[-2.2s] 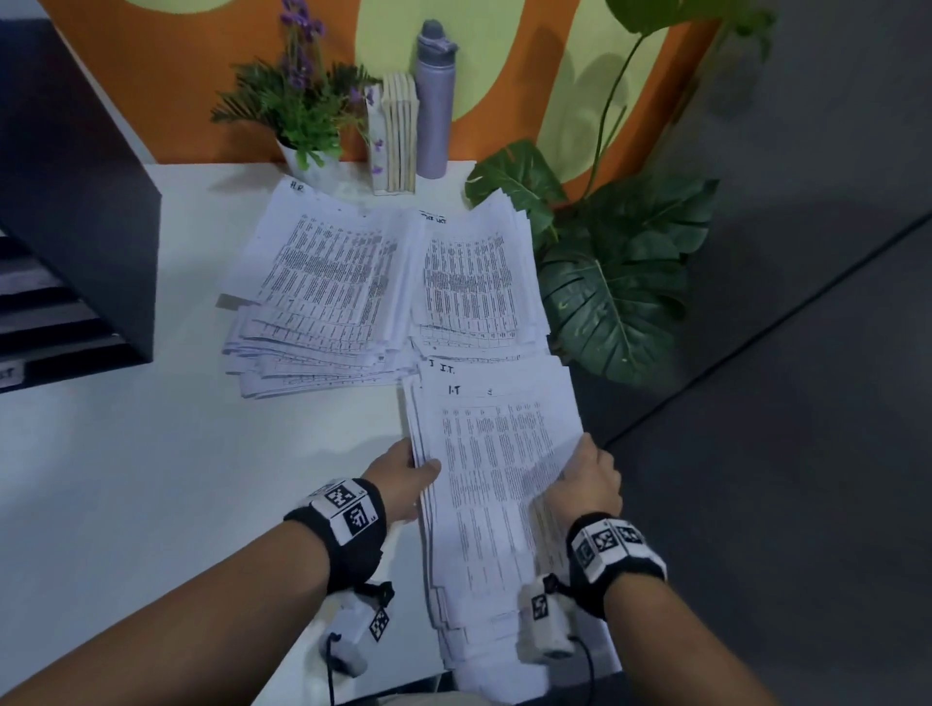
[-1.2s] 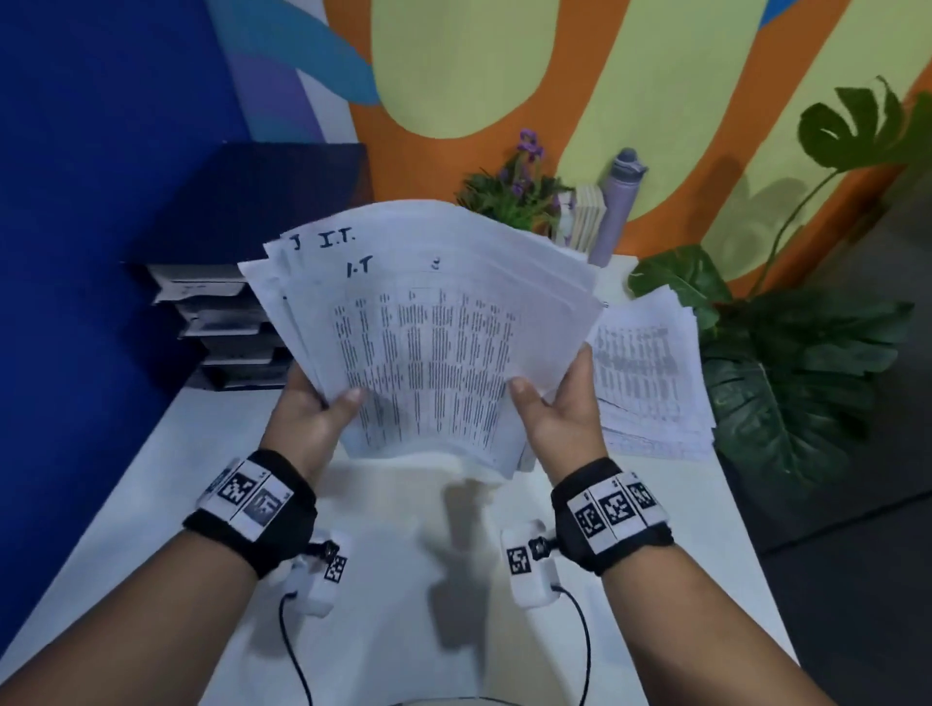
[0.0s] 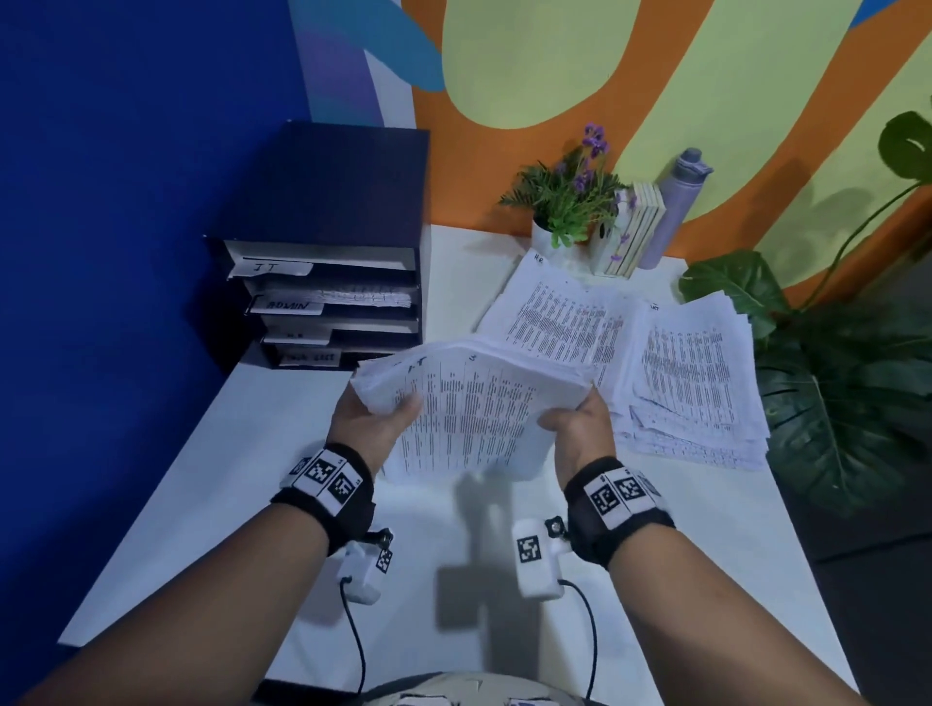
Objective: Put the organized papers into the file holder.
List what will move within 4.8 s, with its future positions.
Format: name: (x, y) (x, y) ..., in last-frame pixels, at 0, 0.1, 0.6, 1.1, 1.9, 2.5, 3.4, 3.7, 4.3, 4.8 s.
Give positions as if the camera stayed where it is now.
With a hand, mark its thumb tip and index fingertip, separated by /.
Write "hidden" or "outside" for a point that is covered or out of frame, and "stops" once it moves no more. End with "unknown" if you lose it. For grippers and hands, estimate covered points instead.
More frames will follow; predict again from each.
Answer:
paper stack marked I.T.: (469, 410) (466, 403) (463, 410) (394, 444) (331, 331) (318, 300) (337, 268) (323, 261) stops
paper stack marked H.R.: (561, 314) (561, 314) (561, 314) (561, 314) (561, 314) (561, 314) (561, 314) (561, 314) (565, 342) (563, 344)
left hand: (421, 395)/(405, 374) (416, 381)/(397, 364) (415, 400)/(397, 383) (333, 417)/(324, 397) (233, 353)/(238, 343) (226, 306)/(231, 303) (291, 270)/(269, 251) (381, 329)/(384, 317) (504, 359)/(468, 363) (505, 390)/(503, 384)
right hand: (543, 428)/(547, 377) (543, 425)/(546, 371) (530, 422)/(529, 374) (449, 377)/(446, 351) (390, 295)/(400, 287) (381, 293)/(376, 289) (407, 307)/(397, 285) (514, 359)/(510, 349) (744, 422)/(761, 410) (738, 434)/(754, 401)

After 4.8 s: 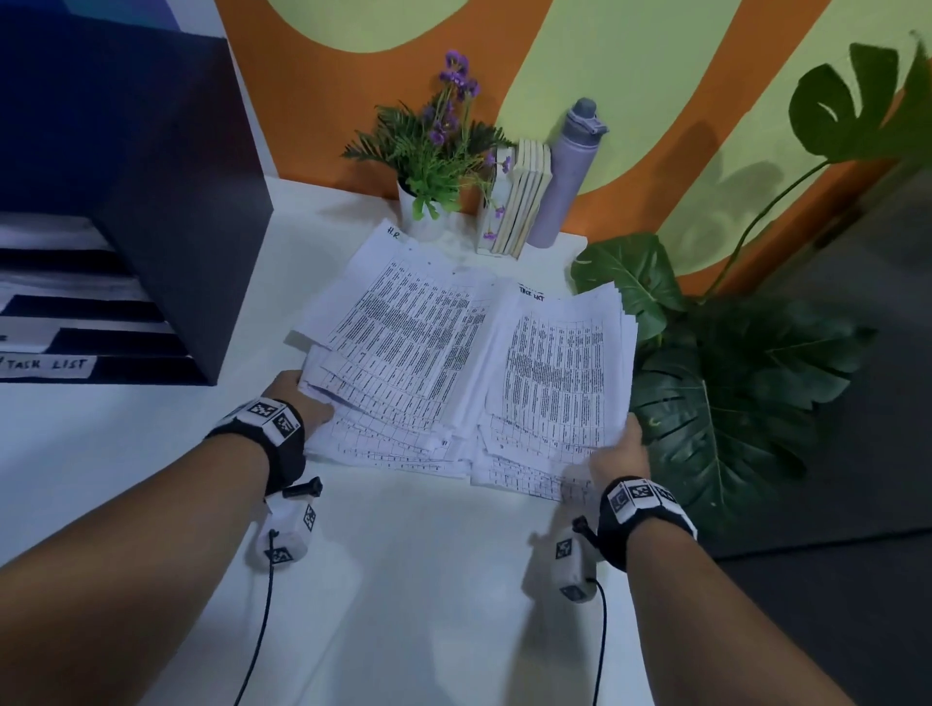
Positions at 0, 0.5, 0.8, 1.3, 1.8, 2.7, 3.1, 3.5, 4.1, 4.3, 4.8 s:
paper stack marked H.R.: (400, 349) (289, 446) (231, 517) (215, 525) (196, 551) (10, 418) outside outside outside outside (24, 513)
paper stack marked Task List: (556, 381) (490, 438) (460, 476) (441, 466) stops
left hand: (327, 408)/(323, 400) (212, 548)/(199, 526) (103, 667)/(114, 633) (104, 497)/(115, 469) (69, 557)/(51, 520) outside outside outside outside outside outside
right hand: (607, 458)/(630, 416) (543, 523)/(570, 456) (509, 536)/(564, 472) (325, 523)/(365, 462) (287, 521)/(348, 486) (173, 478)/(167, 409) (81, 437)/outside (51, 471)/outside (121, 535)/(121, 452) (103, 561)/(74, 488) (163, 497)/(203, 405)

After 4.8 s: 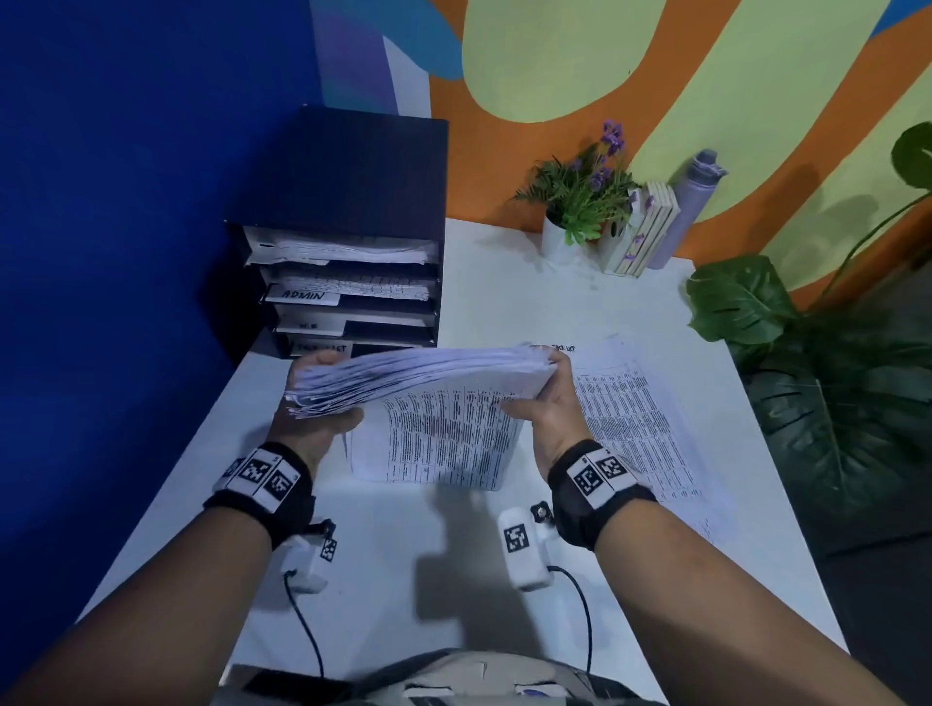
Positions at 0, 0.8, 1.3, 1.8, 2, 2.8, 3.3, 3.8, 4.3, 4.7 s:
paper stack marked H.R.: (430, 415) (426, 392) (420, 390) (322, 453) (331, 404) (351, 327) (358, 317) (338, 316) stops
paper stack marked Task List: (638, 429) (638, 429) (638, 429) (638, 429) (638, 429) (638, 429) (638, 429) (606, 433) (599, 436) (561, 365)
left hand: (393, 408)/(367, 362) (383, 367)/(339, 341) (353, 411)/(348, 384) (262, 476)/(264, 449) (272, 464)/(275, 438) (307, 349)/(294, 333) (326, 353)/(325, 326) (476, 442)/(472, 428) (544, 448)/(550, 444) (511, 389)/(496, 367)
right hand: (500, 413)/(523, 356) (490, 398)/(505, 332) (488, 371)/(522, 298) (391, 391)/(377, 369) (412, 371)/(402, 355) (403, 349)/(402, 325) (451, 374)/(442, 355) (650, 417)/(662, 395) (647, 442)/(649, 437) (615, 405)/(616, 374)

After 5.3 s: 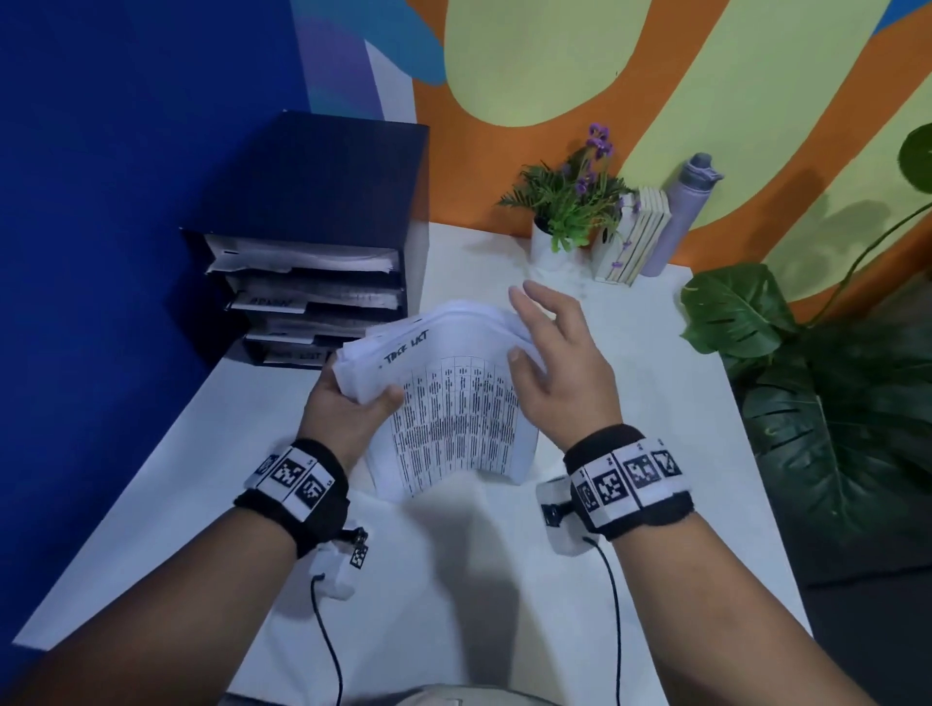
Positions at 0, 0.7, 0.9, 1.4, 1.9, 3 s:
paper stack marked Task List: (444, 405) (431, 400) (433, 401) (440, 396) (400, 406) (320, 386)
left hand: (409, 388)/(382, 355) (356, 311)/(346, 319) (368, 305)/(350, 309) (385, 387)/(375, 356) (334, 406)/(330, 387) (255, 397)/(258, 393)
right hand: (523, 350)/(518, 291) (505, 434)/(502, 397) (506, 436)/(502, 391) (501, 393)/(515, 357) (468, 379)/(473, 360) (366, 391)/(379, 382)

